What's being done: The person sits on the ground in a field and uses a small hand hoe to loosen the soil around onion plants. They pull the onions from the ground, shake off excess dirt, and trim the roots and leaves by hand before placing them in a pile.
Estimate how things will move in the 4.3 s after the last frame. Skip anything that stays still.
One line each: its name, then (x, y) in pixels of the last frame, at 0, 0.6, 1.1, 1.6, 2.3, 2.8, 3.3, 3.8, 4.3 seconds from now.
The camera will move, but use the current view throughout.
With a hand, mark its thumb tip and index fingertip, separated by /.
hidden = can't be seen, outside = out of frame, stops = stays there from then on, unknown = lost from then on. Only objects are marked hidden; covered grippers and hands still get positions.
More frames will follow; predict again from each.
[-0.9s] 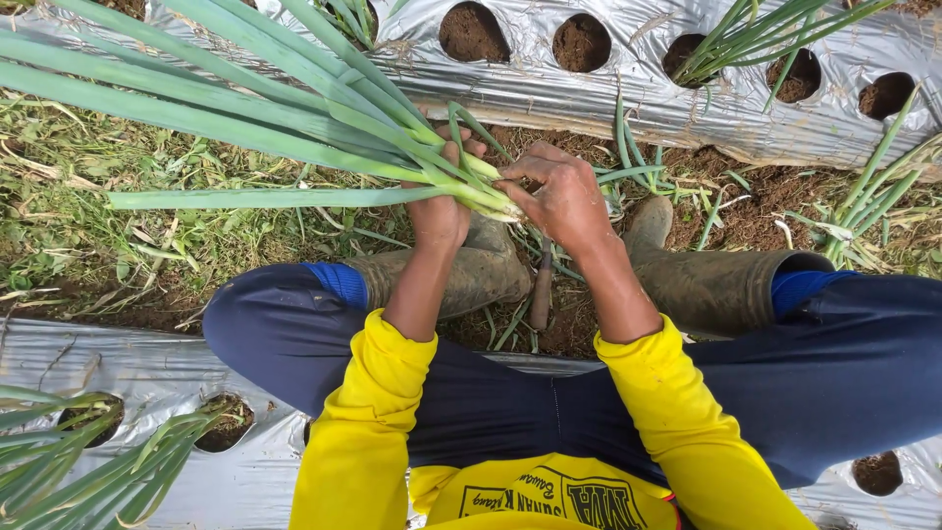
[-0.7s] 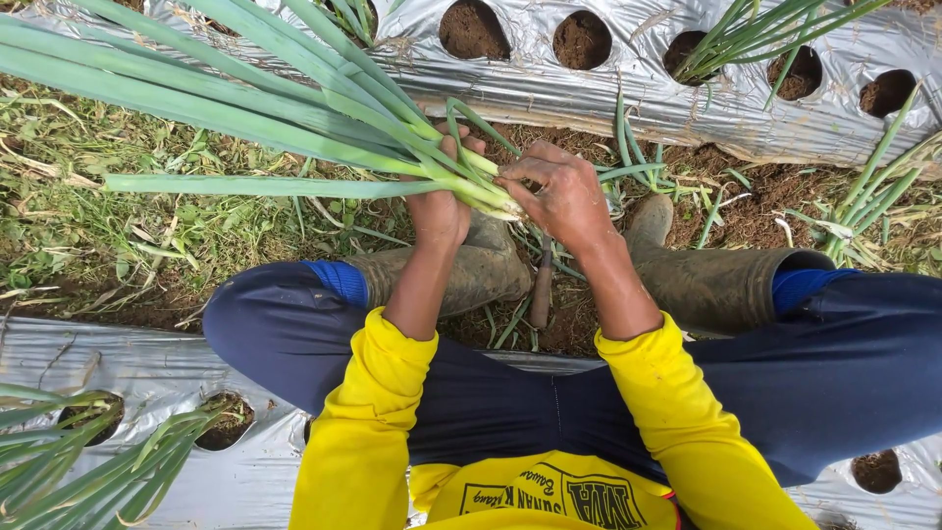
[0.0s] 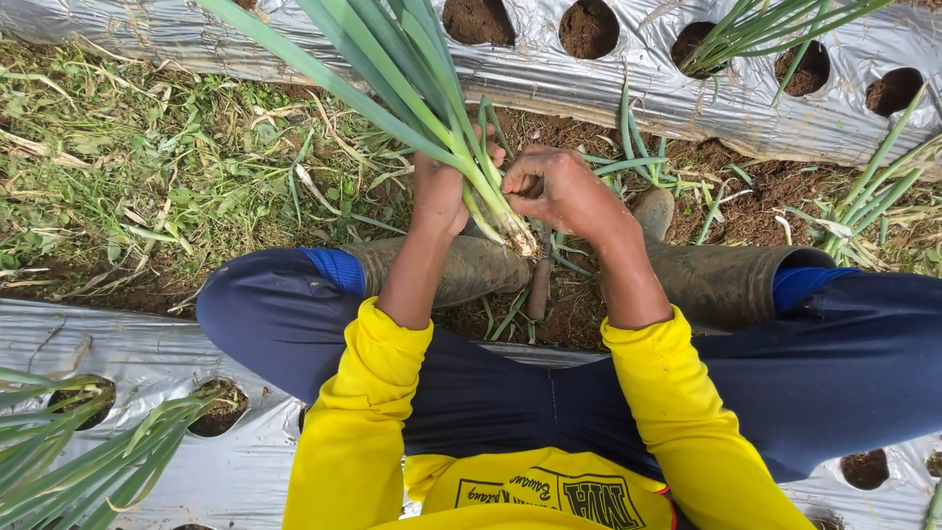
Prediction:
bunch of green onions: (439, 121) (394, 111) (390, 64) (383, 70) (374, 67) (341, 101) (353, 117) (579, 180) (693, 203)
left hand: (474, 132)/(480, 128) (445, 128)/(447, 120) (452, 129)/(431, 104) (379, 113)/(434, 99) (448, 137)/(398, 114) (387, 119)/(366, 102) (408, 142)/(410, 144) (576, 239)/(558, 232) (657, 279)/(630, 239)
right hand: (504, 203)/(507, 189) (496, 184)/(493, 172) (482, 184)/(486, 180) (481, 189)/(485, 182) (477, 186)/(475, 181) (540, 150)/(561, 166) (548, 188)/(540, 187) (634, 149)/(645, 122) (680, 244)/(665, 233)

